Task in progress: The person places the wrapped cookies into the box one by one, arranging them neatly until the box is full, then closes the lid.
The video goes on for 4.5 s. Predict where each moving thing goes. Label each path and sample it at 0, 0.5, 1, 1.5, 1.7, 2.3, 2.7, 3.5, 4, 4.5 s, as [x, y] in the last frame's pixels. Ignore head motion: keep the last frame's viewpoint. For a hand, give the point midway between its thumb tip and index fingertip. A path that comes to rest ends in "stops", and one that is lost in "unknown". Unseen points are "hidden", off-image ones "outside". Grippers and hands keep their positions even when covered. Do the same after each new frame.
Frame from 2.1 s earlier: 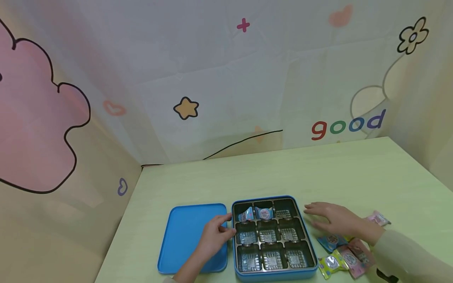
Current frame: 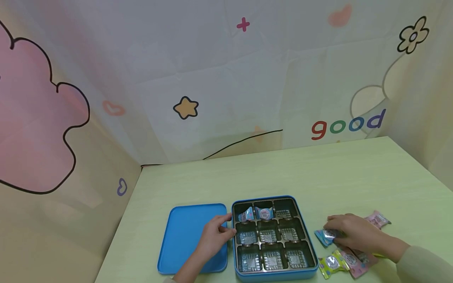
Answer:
blue wrapped cookie: [327, 237] [325, 231] [322, 223] [317, 215] [315, 211] [305, 207] [300, 205] [289, 207] [287, 208] [285, 210]
right hand: [323, 229] [321, 224] [319, 216] [312, 210] [311, 207] [302, 203] [297, 202] [289, 203] [287, 203] [283, 204]

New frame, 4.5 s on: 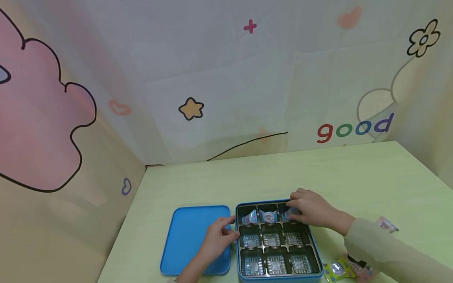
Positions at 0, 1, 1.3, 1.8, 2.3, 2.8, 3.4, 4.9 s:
right hand: [287, 208] [293, 207] [297, 207] [302, 212] [307, 218] [309, 229] [313, 242] [328, 258]

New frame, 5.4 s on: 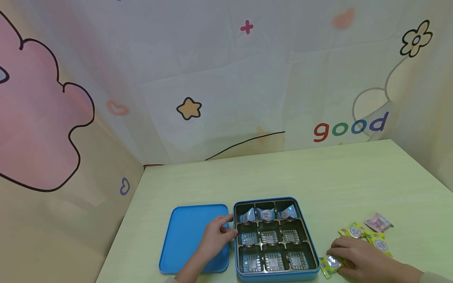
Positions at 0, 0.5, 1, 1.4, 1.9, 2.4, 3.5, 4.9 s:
yellow wrapped cookie: [333, 263] [332, 257] [330, 245] [329, 237] [324, 228] [316, 223] [298, 227] [293, 233]
right hand: [325, 253] [326, 249] [327, 238] [326, 231] [320, 223] [313, 218] [296, 222] [290, 224]

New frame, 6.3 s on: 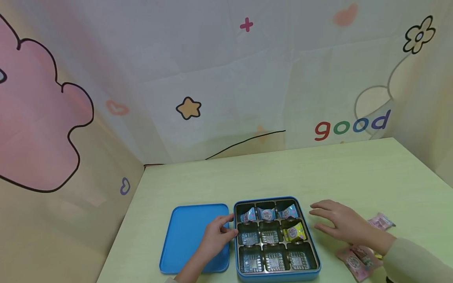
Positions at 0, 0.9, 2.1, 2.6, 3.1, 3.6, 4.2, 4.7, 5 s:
yellow wrapped cookie: [355, 231] [355, 231] [355, 231] [353, 231] [351, 229] [348, 224] [345, 221] [339, 218] [336, 217]
right hand: [308, 213] [324, 213] [340, 222] [347, 226] [345, 224] [343, 221] [342, 217] [336, 215] [332, 214]

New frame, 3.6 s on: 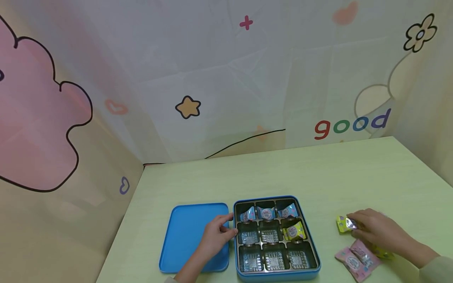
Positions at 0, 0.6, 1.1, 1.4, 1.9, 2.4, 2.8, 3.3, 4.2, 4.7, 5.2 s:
yellow wrapped cookie: [348, 224] [345, 221] [340, 217] [336, 216] [331, 216] [320, 216] [314, 217] [304, 217] [289, 220] [281, 221] [275, 224]
right hand: [343, 220] [342, 216] [336, 214] [332, 214] [326, 213] [316, 212] [310, 212] [302, 213] [288, 214] [281, 216] [276, 219]

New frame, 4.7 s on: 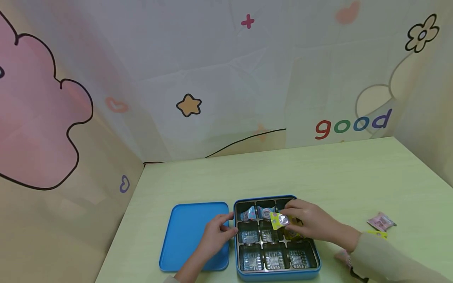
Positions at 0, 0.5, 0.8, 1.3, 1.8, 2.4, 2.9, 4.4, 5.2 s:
yellow wrapped cookie: [281, 221] [275, 223] [273, 225] [271, 227] [270, 229] [271, 232] stops
right hand: [282, 215] [276, 218] [274, 220] [272, 221] [271, 224] [272, 222] [278, 219] [305, 206] [322, 207]

